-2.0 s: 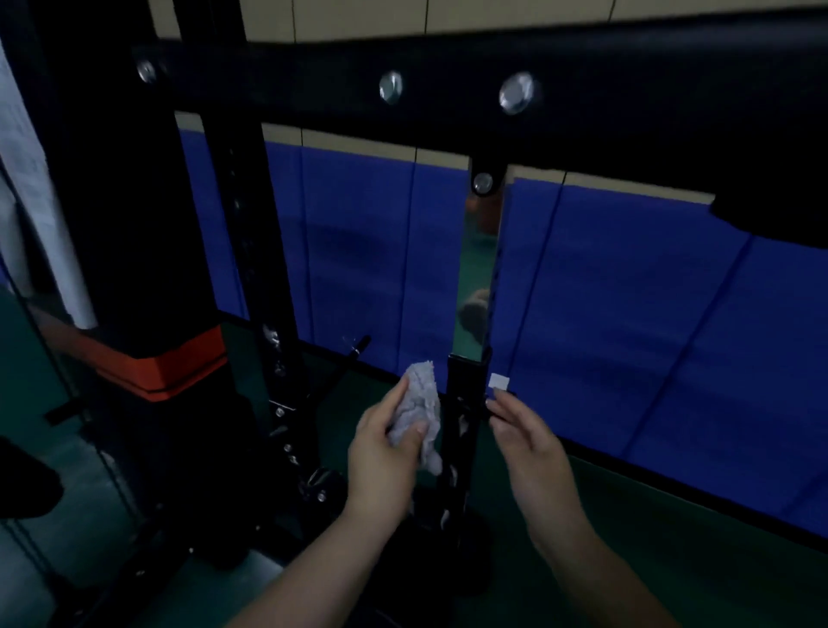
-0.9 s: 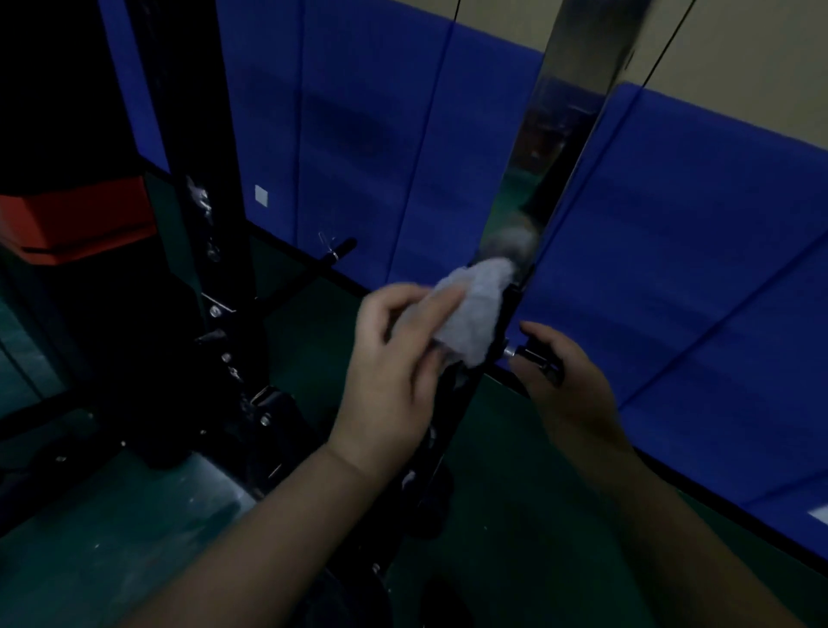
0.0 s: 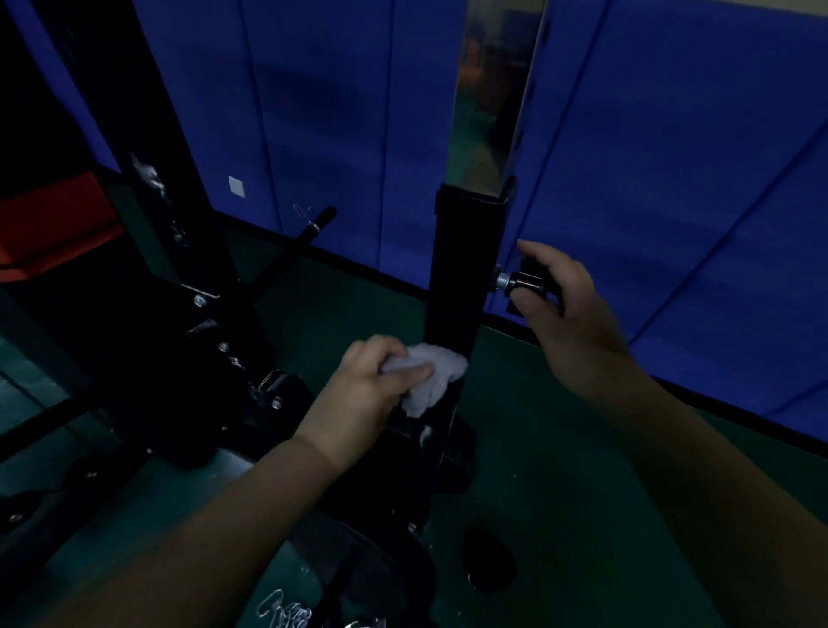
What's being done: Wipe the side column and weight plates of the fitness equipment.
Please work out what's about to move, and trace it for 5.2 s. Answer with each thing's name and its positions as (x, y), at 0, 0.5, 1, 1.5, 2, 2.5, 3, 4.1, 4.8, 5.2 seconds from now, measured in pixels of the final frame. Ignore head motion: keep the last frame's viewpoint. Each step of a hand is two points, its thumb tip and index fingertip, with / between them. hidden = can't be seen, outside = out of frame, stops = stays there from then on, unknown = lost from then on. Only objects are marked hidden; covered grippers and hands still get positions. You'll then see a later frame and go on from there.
light grey cleaning cloth: (427, 373) (416, 396) (423, 439) (427, 444) (427, 461) (450, 465) (472, 404) (448, 468) (440, 455) (436, 492)
left hand: (427, 383)/(418, 380) (413, 409)/(404, 395) (425, 464)/(424, 451) (429, 469)/(419, 453) (431, 486)/(424, 476) (440, 471)/(443, 470) (428, 423)/(441, 393) (434, 445)/(454, 409) (434, 450)/(451, 415) (430, 453)/(448, 422)
right hand: (517, 284)/(517, 236) (471, 356)/(469, 327) (448, 379)/(447, 350) (438, 379)/(450, 355) (438, 379)/(450, 352) (481, 479)/(473, 444) (472, 404)/(486, 376) (449, 460)/(445, 473) (432, 459)/(453, 433) (431, 493)/(445, 465)

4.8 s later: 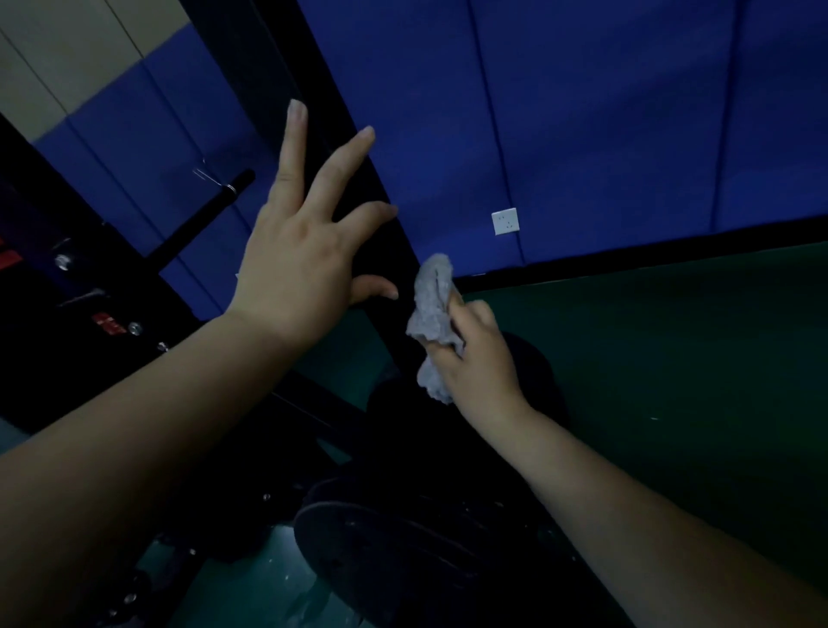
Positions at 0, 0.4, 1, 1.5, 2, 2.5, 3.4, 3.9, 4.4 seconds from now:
light grey cleaning cloth: (433, 321) (464, 392) (445, 430) (435, 493) (380, 464) (300, 531) (387, 346) (438, 438) (533, 482)
left hand: (390, 284)/(381, 205) (395, 302)/(390, 228) (390, 299)/(390, 231) (399, 507)/(402, 469) (384, 489)/(370, 431) (307, 481)/(316, 464) (380, 353)/(372, 325) (426, 435)/(450, 426) (500, 489)/(506, 448)
right hand: (425, 333)/(434, 276) (454, 394)/(463, 348) (453, 427)/(424, 407) (443, 498)/(413, 479) (430, 546)/(428, 455) (423, 558)/(431, 460) (457, 576)/(460, 480) (455, 575)/(460, 481) (551, 444)/(536, 429)

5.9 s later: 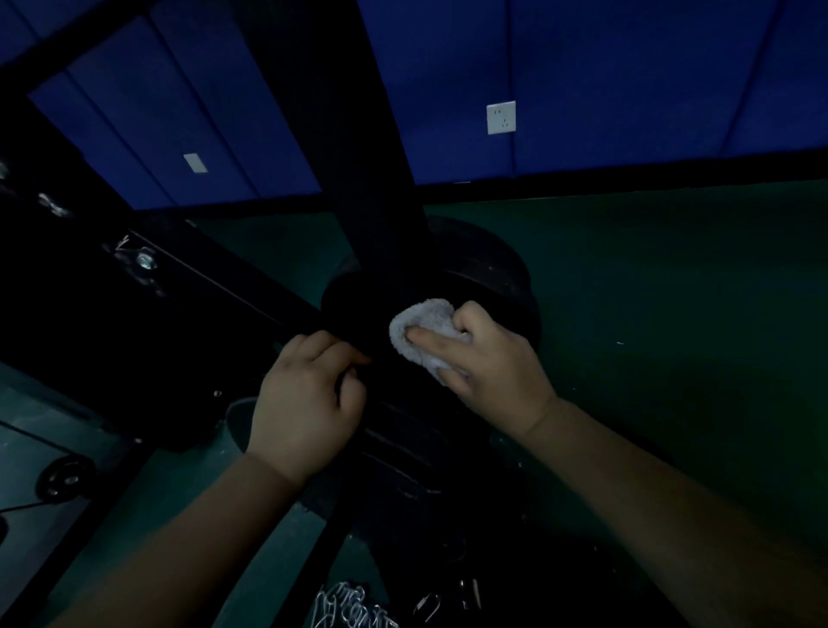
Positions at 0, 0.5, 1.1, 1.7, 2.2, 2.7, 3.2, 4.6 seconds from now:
light grey cleaning cloth: (427, 331) (462, 391) (500, 367) (541, 363) (414, 360) (433, 445) (376, 427) (230, 413)
left hand: (349, 367)/(367, 364) (285, 358)/(316, 347) (279, 363)/(314, 345) (299, 354)/(329, 343) (301, 357)/(329, 344) (298, 365)/(335, 353) (286, 364)/(323, 349) (224, 397)/(245, 388)
right hand: (440, 352)/(413, 318) (470, 413)/(441, 388) (494, 354)/(493, 326) (529, 339)/(542, 334) (394, 326)/(411, 342) (417, 402)/(426, 417) (357, 397)/(374, 390) (298, 432)/(334, 349)

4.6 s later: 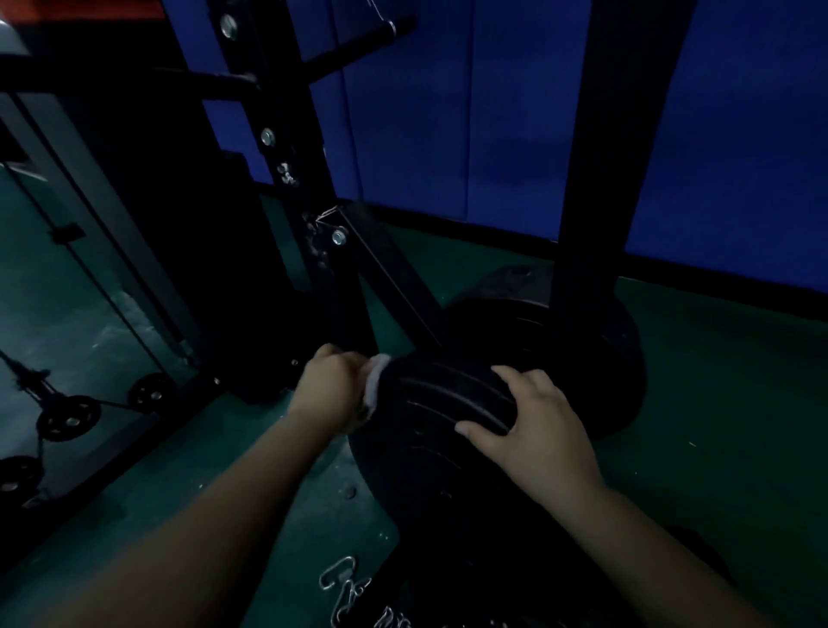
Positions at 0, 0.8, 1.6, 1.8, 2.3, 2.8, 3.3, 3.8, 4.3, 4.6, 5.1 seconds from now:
light grey cleaning cloth: (373, 385) (358, 250) (392, 268) (446, 340) (479, 363) (371, 265) (270, 251) (258, 193) (280, 226) (288, 190) (293, 227)
left hand: (377, 369)/(386, 367) (344, 241)/(344, 218) (398, 268)/(393, 255) (430, 334)/(436, 342) (479, 371)/(472, 350) (391, 280)/(397, 260) (268, 248)/(270, 226) (246, 192)/(234, 157) (288, 219)/(278, 232) (288, 174)/(291, 183) (294, 210)/(287, 216)
right hand: (456, 420)/(492, 360) (455, 423)/(489, 351) (465, 417)/(499, 352) (467, 417)/(499, 352) (465, 418)/(494, 353) (438, 404)/(469, 340) (378, 316)/(394, 276) (321, 230)/(335, 201) (326, 234)/(319, 212) (325, 232)/(319, 207) (321, 229)/(318, 204)

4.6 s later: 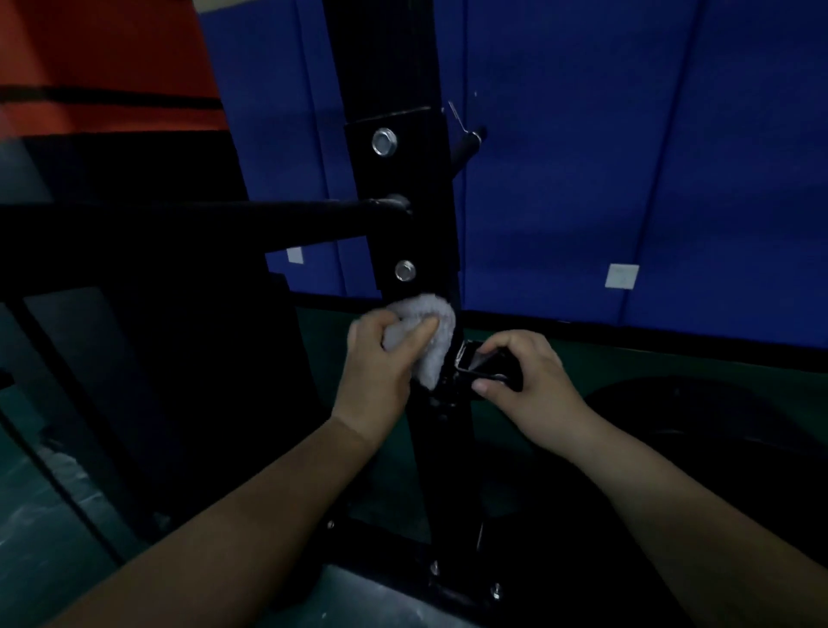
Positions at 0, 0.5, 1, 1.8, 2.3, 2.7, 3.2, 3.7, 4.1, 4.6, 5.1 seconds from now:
light grey cleaning cloth: (424, 334) (437, 385) (448, 435) (517, 544) (517, 555) (482, 602) (510, 550) (507, 538) (499, 534) (510, 564) (451, 610)
left hand: (431, 315)/(421, 323) (436, 361)/(430, 370) (434, 409)/(423, 416) (521, 557)/(506, 514) (508, 533)/(500, 506) (461, 600)/(467, 560) (559, 587)/(535, 531) (513, 562)/(493, 499) (517, 586)/(507, 519) (511, 567)/(494, 503) (464, 626)/(470, 568)
right hand: (471, 383)/(478, 354) (472, 381)/(478, 352) (501, 405)/(503, 330) (518, 425)/(515, 344) stops

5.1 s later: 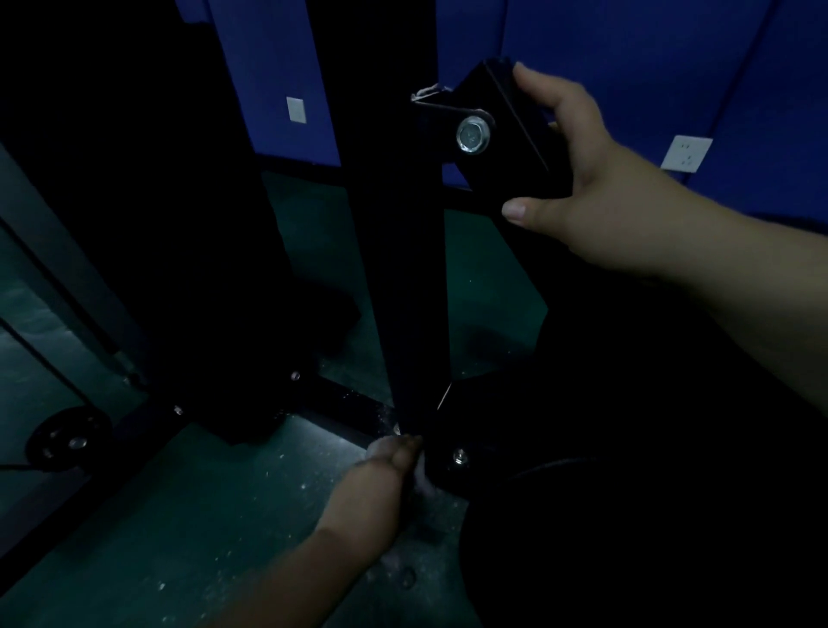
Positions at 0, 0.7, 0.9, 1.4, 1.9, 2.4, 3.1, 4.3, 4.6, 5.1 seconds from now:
light grey cleaning cloth: (395, 456) (394, 463) (377, 463) (336, 442) (338, 441) (346, 418) (343, 397) (317, 385) (365, 418) hidden
left hand: (407, 473)/(425, 419) (404, 453)/(397, 431) (364, 455)/(369, 424) (321, 435)/(321, 412) (326, 442)/(326, 413) (338, 421)/(339, 396) (358, 415)/(353, 399) (322, 402)/(316, 375) (364, 437)/(371, 406) unknown
right hand: (504, 205)/(515, 58) (503, 208)/(514, 60) (493, 208)/(516, 58) (394, 283)/(381, 224) (385, 351)/(446, 292) (405, 336)/(439, 323) (402, 337)/(435, 324) (411, 339)/(444, 323) (402, 339)/(441, 323) (400, 336)/(440, 324)

